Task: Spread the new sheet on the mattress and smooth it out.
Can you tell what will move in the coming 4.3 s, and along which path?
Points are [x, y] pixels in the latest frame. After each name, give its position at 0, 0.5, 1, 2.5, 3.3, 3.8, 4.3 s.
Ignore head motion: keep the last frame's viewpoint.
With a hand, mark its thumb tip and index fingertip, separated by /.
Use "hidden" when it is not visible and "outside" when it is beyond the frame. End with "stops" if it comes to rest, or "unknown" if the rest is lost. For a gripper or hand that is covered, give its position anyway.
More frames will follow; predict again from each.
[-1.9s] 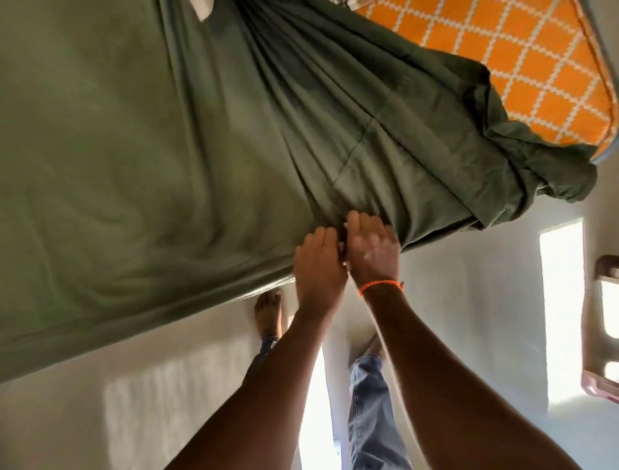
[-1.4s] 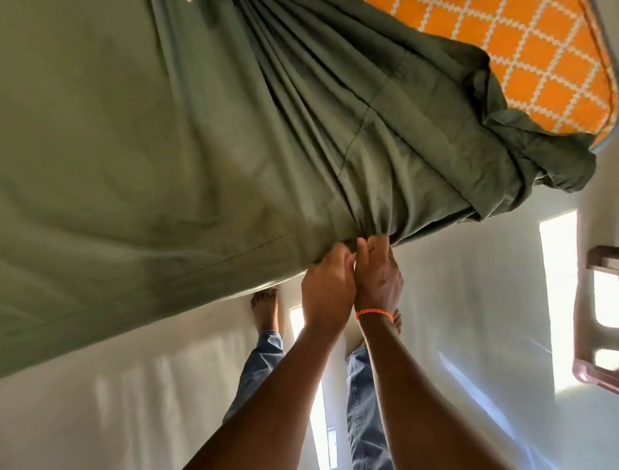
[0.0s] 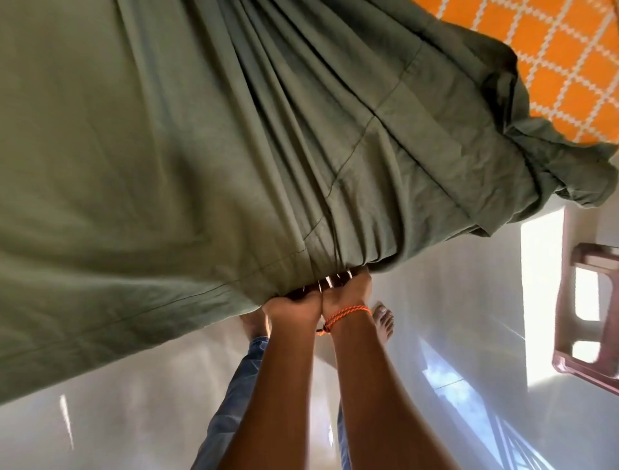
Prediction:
olive green bed sheet: hidden hidden [134, 143] [72, 115] [100, 73] outside outside

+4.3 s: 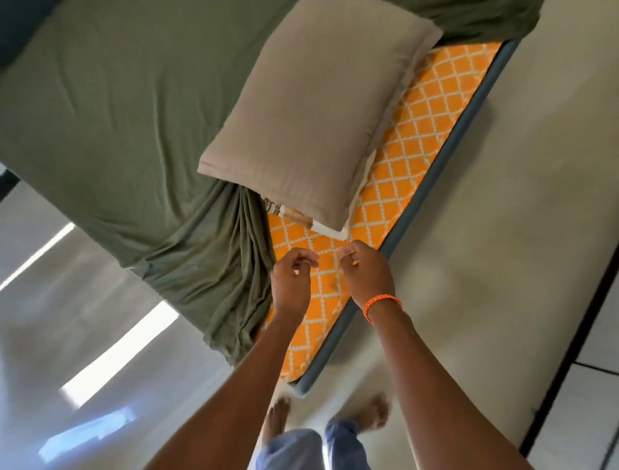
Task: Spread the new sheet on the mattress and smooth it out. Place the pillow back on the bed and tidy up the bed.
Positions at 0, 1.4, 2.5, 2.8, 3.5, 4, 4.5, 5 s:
olive green bed sheet: [145, 126] [145, 126] [145, 126] [145, 126] [145, 126] [317, 5] [312, 17] [296, 33]
left hand: [302, 266]/[318, 261] outside outside outside outside/[419, 8] [413, 13]/[416, 31] [432, 24]/[435, 30] outside
right hand: [348, 257]/[340, 257] outside outside outside outside [431, 8]/[431, 10] [440, 9]/[428, 25] outside

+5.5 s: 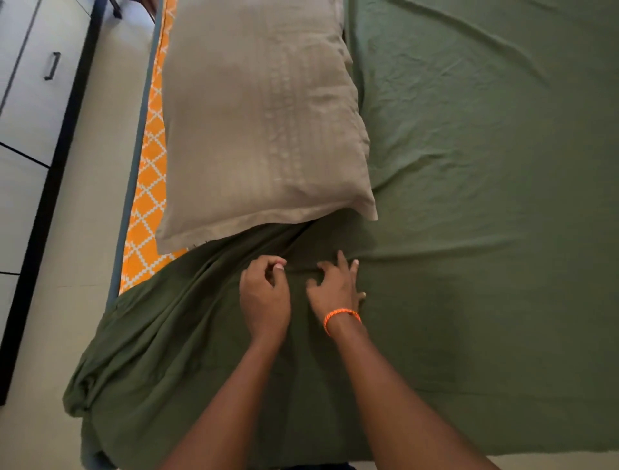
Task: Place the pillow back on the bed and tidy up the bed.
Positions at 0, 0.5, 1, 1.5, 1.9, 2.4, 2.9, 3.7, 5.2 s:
olive green bed sheet: [455, 252] [455, 252] [455, 252] [455, 252] [455, 252] [455, 252] [455, 252] [455, 252] [310, 150]
plain taupe pillow: [263, 116] [263, 116] [263, 120] [406, 113] [520, 195] [494, 182] stops
cream and brown striped pillow: [241, 141] [241, 141] [241, 141] [241, 141] [241, 141] [241, 141] [266, 137] [327, 71] [512, 165]
left hand: [276, 267]/[284, 262] [229, 105]/[202, 115] [223, 100]/[203, 111] [392, 69]/[373, 77] [524, 143]/[481, 141] [291, 144]/[281, 140] [224, 119]/[215, 149] [297, 16]/[273, 12] [218, 202]/[216, 212]
right hand: [314, 279]/[317, 267] [299, 118]/[336, 90] [315, 121]/[342, 80] [496, 90]/[524, 37] outside [365, 149]/[356, 134] [274, 119]/[297, 120] [392, 18]/[397, 19] [216, 179]/[247, 164]

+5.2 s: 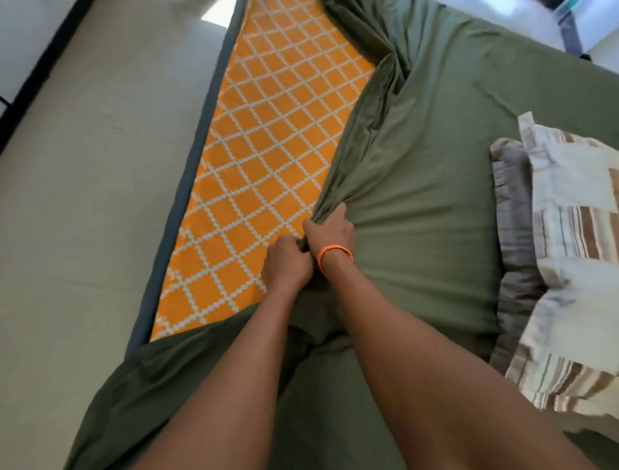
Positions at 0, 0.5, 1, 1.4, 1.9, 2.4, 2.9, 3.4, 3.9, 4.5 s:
olive green bed sheet: [426, 223] [410, 255] [386, 315] [384, 340] [344, 332] [383, 330] [383, 330] [340, 144] [319, 71] [353, 54]
left hand: [308, 251]/[303, 262] [287, 272]/[286, 262] [244, 353]/[236, 319] [236, 334]/[237, 314] [26, 289]/[42, 280] [103, 214]/[116, 215] [259, 116]/[265, 132] [276, 68]/[276, 69] [215, 1]/[222, 1] outside/[314, 1]
right hand: [311, 222]/[342, 211] [325, 273]/[340, 256] [217, 367]/[275, 322] [221, 357]/[287, 316] [121, 254]/[186, 251] [160, 220]/[156, 211] [257, 158]/[290, 165] [231, 129]/[225, 132] [252, 13]/[270, 20] [255, 12]/[251, 12]

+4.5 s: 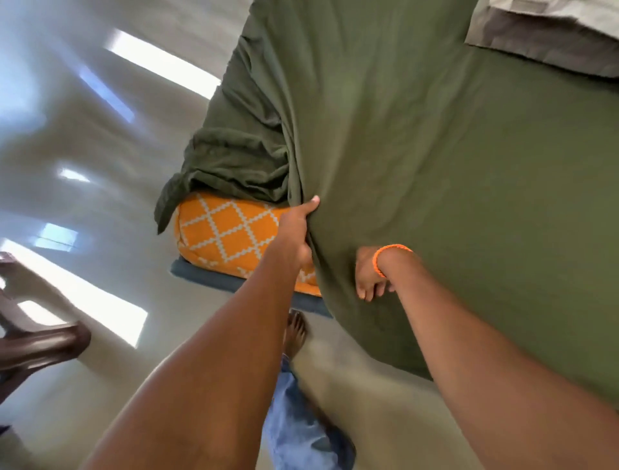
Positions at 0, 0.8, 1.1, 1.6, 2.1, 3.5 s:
olive green bed sheet: [445, 174] [377, 179] [373, 194] [306, 192] [287, 162] [281, 97]
left hand: [323, 203]/[325, 206] [227, 264]/[240, 273] [232, 214]/[237, 228] [139, 249]/[131, 243] [122, 264]/[136, 256] unknown
right hand: [363, 289]/[361, 294] [279, 231]/[270, 218] [218, 268]/[223, 256] [124, 292]/[125, 279] [135, 268]/[130, 266] [189, 180]/[196, 188]

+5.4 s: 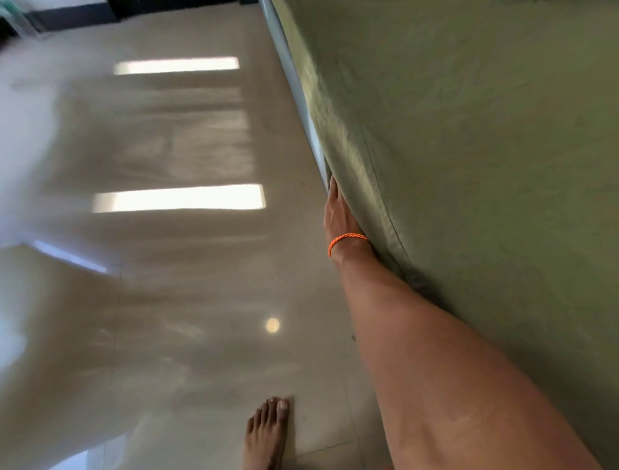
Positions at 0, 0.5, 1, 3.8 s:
olive green bed sheet: hidden hidden [486, 153] [563, 269]

